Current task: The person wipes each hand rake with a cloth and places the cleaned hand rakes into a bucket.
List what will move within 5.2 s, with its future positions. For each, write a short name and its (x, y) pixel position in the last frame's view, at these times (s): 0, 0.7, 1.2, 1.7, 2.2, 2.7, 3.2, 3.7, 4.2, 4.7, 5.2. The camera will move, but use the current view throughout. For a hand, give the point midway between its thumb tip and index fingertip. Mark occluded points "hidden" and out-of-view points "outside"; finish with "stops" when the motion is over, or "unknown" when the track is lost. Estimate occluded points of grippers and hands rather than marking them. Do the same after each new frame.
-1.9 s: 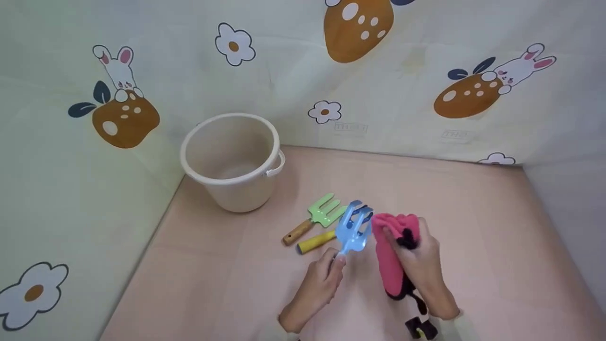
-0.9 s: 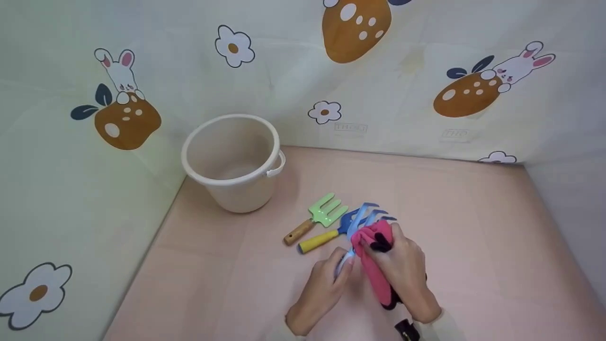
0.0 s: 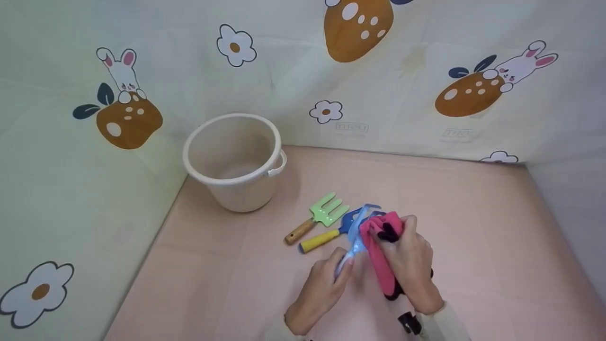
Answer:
light blue hand rake: (356, 245) (361, 252) (361, 251) (352, 238) (354, 262) (360, 258) (365, 260) (364, 264) (349, 264) (343, 255) (320, 233)
pink cloth with black trim: (381, 251) (384, 249) (396, 243) (377, 264) (375, 263) (376, 256) (382, 249) (379, 249) (413, 238) (408, 253) (412, 260)
left hand: (350, 262) (356, 269) (351, 268) (350, 267) (356, 270) (355, 273) (355, 277) (354, 282) (341, 281) (335, 272) (310, 249)
right hand: (382, 232) (384, 232) (402, 228) (371, 248) (372, 245) (375, 238) (378, 232) (372, 238) (411, 224) (411, 231) (412, 234)

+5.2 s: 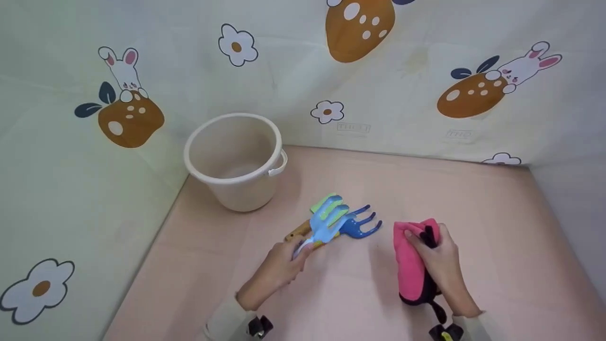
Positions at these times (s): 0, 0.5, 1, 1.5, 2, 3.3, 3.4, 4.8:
light blue hand rake: (319, 233) (285, 200) (249, 166) (234, 159) (229, 155) (230, 164) (229, 164) (252, 159)
left hand: (310, 249) (272, 216) (236, 183) (219, 173) (220, 163) (228, 160) (227, 160) (314, 231)

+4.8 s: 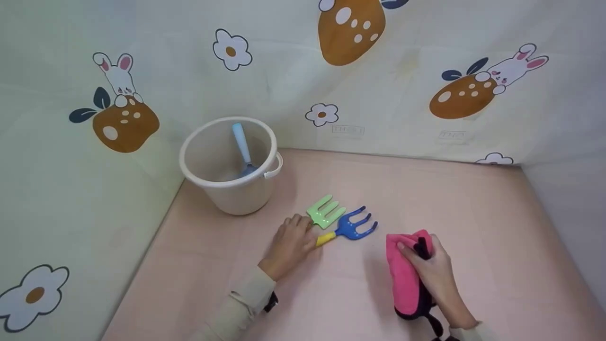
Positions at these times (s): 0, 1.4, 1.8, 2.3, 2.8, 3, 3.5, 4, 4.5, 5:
dark blue hand rake with yellow handle: (339, 232) (343, 219) (353, 226) (352, 224) (352, 230) (353, 228) (352, 233) (349, 234) stops
pink cloth with black trim: (405, 273) (398, 269) (377, 256) (369, 254) (372, 252) (375, 249) (381, 247) (379, 243) (380, 239) (393, 232)
left hand: (311, 233) (333, 236) (345, 243) (344, 243) (343, 245) (343, 245) (342, 248) (339, 252) (340, 254) (334, 251)
right hand: (403, 245) (396, 242) (372, 230) (363, 229) (367, 224) (373, 223) (381, 225) (382, 222) (381, 221) (399, 217)

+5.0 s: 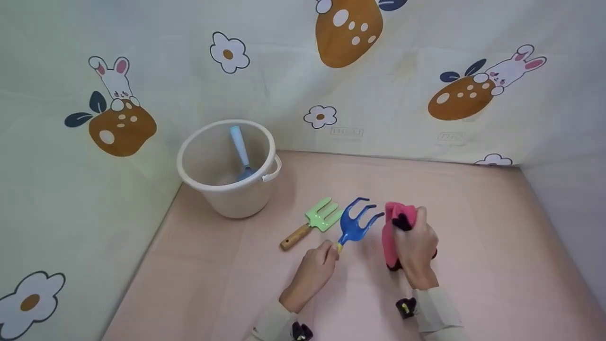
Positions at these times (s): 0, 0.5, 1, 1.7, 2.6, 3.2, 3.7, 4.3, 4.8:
dark blue hand rake with yellow handle: (344, 239) (346, 235) (350, 234) (347, 239) (349, 240) (352, 243) (353, 247) (344, 250) (347, 246)
pink cloth with black trim: (393, 235) (380, 250) (368, 256) (369, 251) (374, 246) (379, 241) (380, 242) (396, 237) (370, 251)
left hand: (334, 255) (338, 252) (341, 251) (341, 253) (340, 256) (342, 260) (342, 263) (334, 266) (337, 262)
right hand: (399, 219) (375, 227) (358, 238) (364, 234) (375, 227) (382, 222) (379, 226) (400, 222) (367, 234)

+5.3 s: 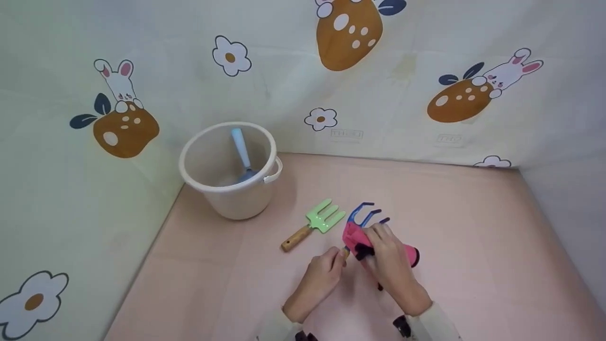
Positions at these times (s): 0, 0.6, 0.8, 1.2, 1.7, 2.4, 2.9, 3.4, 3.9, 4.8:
dark blue hand rake with yellow handle: (348, 242) (357, 248) (357, 248) (359, 248) (360, 250) (344, 251) (345, 240) (353, 235) (357, 234) (353, 239)
pink cloth with black trim: (365, 246) (368, 246) (368, 244) (370, 242) (374, 240) (402, 234) (396, 241) (367, 257) (366, 259) (373, 257)
right hand: (355, 241) (368, 233) (366, 229) (368, 224) (374, 220) (403, 213) (399, 218) (369, 232) (371, 232) (381, 237)

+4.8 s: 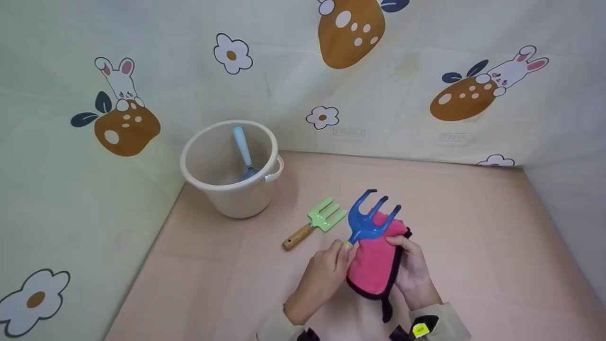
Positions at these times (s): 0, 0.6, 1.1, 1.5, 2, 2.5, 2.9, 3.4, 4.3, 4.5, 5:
dark blue hand rake with yellow handle: (355, 238) (355, 242) (358, 245) (359, 248) (352, 243) (363, 238) (363, 237) (363, 239) (367, 250) stops
pink cloth with black trim: (375, 257) (391, 250) (399, 246) (406, 241) (423, 223) (382, 248) (380, 252) (382, 250) (398, 242) (400, 242) (408, 236)
left hand: (346, 255) (347, 259) (349, 263) (349, 265) (344, 261) (353, 256) (353, 255) (353, 257) (358, 268) stops
right hand: (383, 236) (398, 229) (406, 225) (412, 222) (435, 204) (389, 223) (386, 228) (388, 224) (403, 221) (405, 218) (415, 209)

